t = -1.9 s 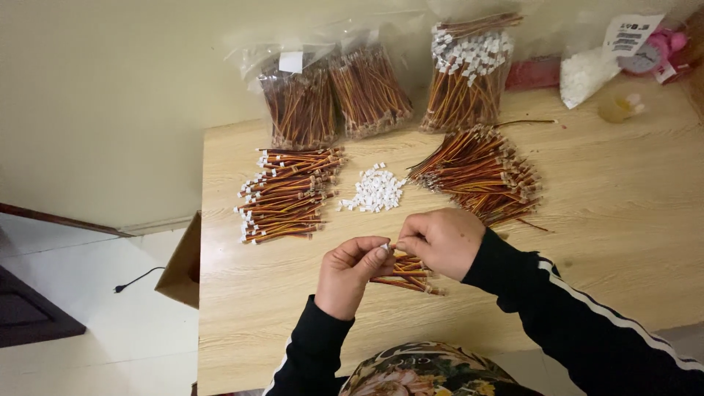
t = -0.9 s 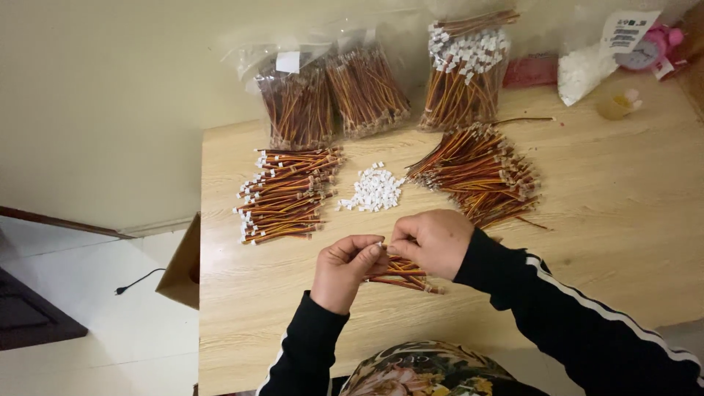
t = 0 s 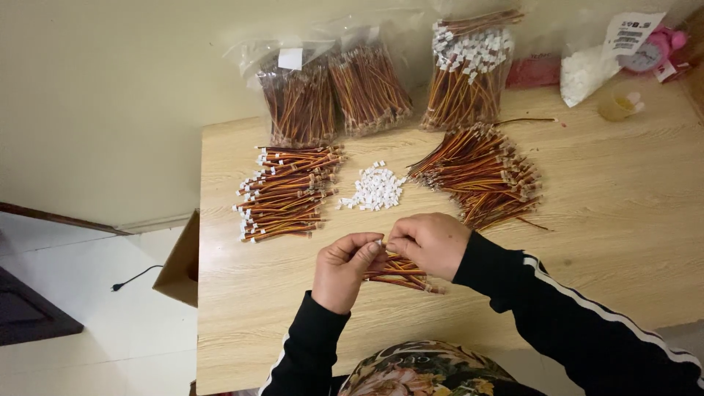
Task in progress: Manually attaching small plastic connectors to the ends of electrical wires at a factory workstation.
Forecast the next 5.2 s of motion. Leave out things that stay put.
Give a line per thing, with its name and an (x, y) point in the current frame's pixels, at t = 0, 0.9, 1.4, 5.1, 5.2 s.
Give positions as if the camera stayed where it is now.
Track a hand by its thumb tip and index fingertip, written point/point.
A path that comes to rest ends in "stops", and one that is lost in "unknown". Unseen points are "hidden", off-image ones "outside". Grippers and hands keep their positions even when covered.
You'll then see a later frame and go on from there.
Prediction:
left hand: (377, 246)/(379, 238) (374, 251)/(378, 243) (365, 259)/(366, 256) (397, 239)/(405, 235) (401, 246)/(408, 243)
right hand: (389, 247)/(398, 248) (384, 246)/(389, 250) (481, 224)/(466, 202) (413, 321)/(414, 301) (412, 269)/(414, 252)

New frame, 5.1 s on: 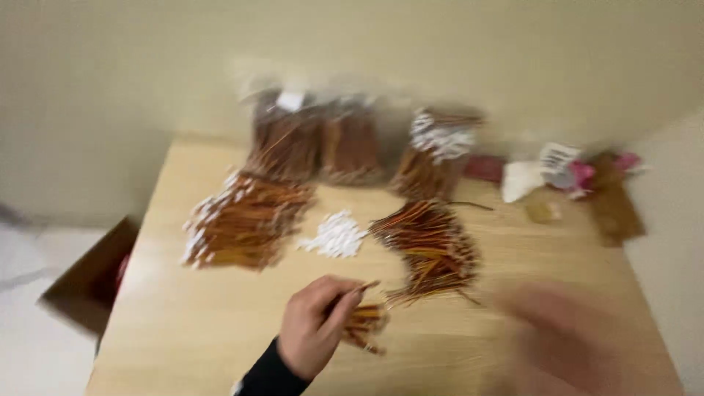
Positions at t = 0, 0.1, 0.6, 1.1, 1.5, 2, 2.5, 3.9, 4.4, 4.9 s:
red, orange and brown wire: (364, 287) (372, 293) (376, 302) (395, 285) (371, 292) (360, 301) (346, 306) (360, 287) (356, 305) (354, 304)
small white plastic connector: hidden hidden hidden hidden hidden hidden hidden (335, 283) (338, 301) (338, 301)
left hand: (358, 292)/(365, 290) (360, 300)/(366, 299) (364, 306)/(369, 304) (350, 303)/(350, 312) (351, 298)/(353, 301) (351, 300)/(349, 306) (343, 307)/(340, 311) (331, 283)/(340, 269) (333, 302)/(341, 292) (334, 302)/(340, 292)
right hand: (360, 379)/(362, 358) (368, 326)/(371, 308) (380, 291)/(386, 298) (439, 267)/(437, 274) (394, 281)/(394, 274) (365, 298)/(368, 301) (347, 309)/(349, 311) (361, 289)/(365, 294) (361, 305)/(370, 311) (360, 307)/(368, 312)

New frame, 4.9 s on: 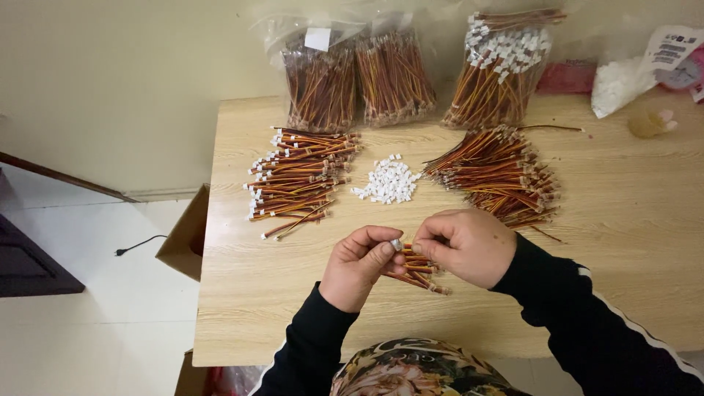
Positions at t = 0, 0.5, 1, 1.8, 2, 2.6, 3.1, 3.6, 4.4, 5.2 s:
left hand: (392, 246)/(398, 235) (395, 245)/(401, 235) (398, 242)/(401, 233) (400, 242)/(399, 232) (398, 241)/(397, 232) (400, 241)/(400, 234) (401, 241)/(402, 234) (395, 240)/(399, 231) (393, 243)/(397, 234) (385, 250)/(389, 249)

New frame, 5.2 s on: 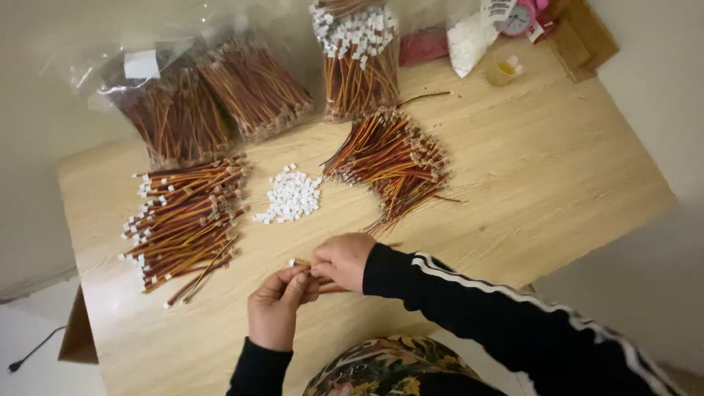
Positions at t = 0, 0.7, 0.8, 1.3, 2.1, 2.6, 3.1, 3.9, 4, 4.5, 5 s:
red, orange and brown wire: hidden hidden hidden (412, 130) (367, 250) (352, 251) (340, 239) (324, 285) (321, 284) (325, 255) (330, 243)
left hand: (302, 279)/(306, 276) (293, 286)/(284, 278) (293, 282)/(286, 273) (297, 274)/(291, 262) (356, 258)/(351, 240) (333, 270)/(342, 271) (294, 274)/(303, 277) (317, 286)/(316, 289) (319, 291)/(318, 293) (278, 252)/(277, 247) (264, 229)/(261, 226)
right hand: (317, 267)/(332, 269) (404, 137)/(405, 128) (403, 140)/(406, 130) (427, 122)/(428, 120) (380, 241)/(364, 238) (367, 235)/(373, 244) (375, 202)/(379, 177) (324, 284)/(329, 280) (322, 288)/(327, 283) (327, 255)/(332, 260) (332, 239)/(337, 246)

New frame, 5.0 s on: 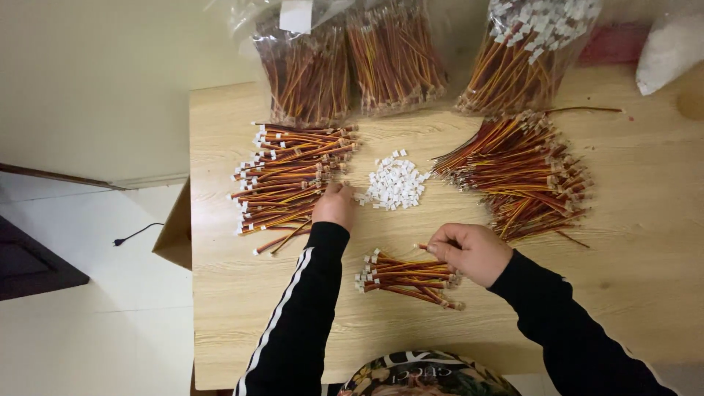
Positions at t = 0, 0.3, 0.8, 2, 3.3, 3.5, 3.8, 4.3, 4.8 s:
red, orange and brown wire: (430, 249) (432, 244) (435, 270) (424, 301) (428, 298) stops
left hand: (353, 203)/(351, 198) (358, 203)/(351, 200) (401, 270)/(403, 252) (394, 297)/(404, 280) (402, 300)/(407, 281) (400, 297)/(403, 278) (401, 297)/(403, 279) (406, 298)/(407, 281) (405, 295)/(400, 269)
right hand: (433, 245)/(436, 253) (434, 243)/(437, 249) (440, 273)/(444, 277) (432, 306)/(438, 310) (437, 301)/(448, 307) (438, 304)/(448, 310) (438, 308)/(451, 313) (433, 297)/(444, 297) (434, 300)/(445, 303)

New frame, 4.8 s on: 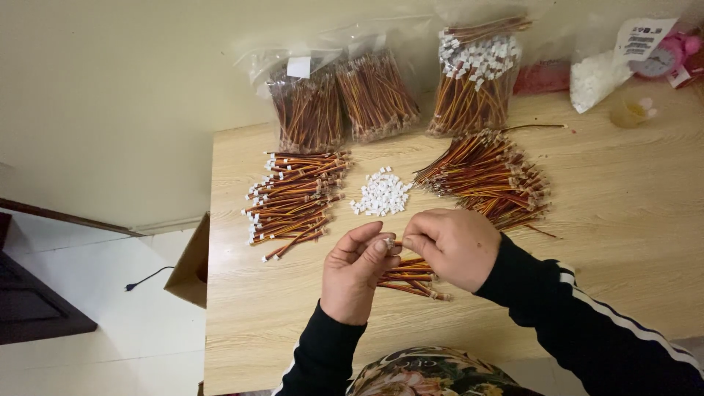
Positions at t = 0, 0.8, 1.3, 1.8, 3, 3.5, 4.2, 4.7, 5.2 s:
red, orange and brown wire: (401, 243) (399, 241) (400, 241) (401, 241) (403, 240) (402, 241) (384, 248) hidden hidden
left hand: (384, 245)/(379, 228) (380, 243)/(375, 228) (383, 243)/(376, 229) (386, 242)/(380, 229) (388, 244)/(388, 234) (388, 243)/(389, 232) (374, 250)/(377, 248) (376, 258)/(378, 260) (370, 262)/(372, 256)
right hand: (404, 240)/(414, 246) (402, 239)/(410, 246) (406, 240)/(416, 246) (405, 238)/(415, 245) (402, 240)/(413, 244) (402, 242)/(411, 247) (387, 248)/(394, 254) (449, 207)/(445, 213) (507, 164)/(499, 161)

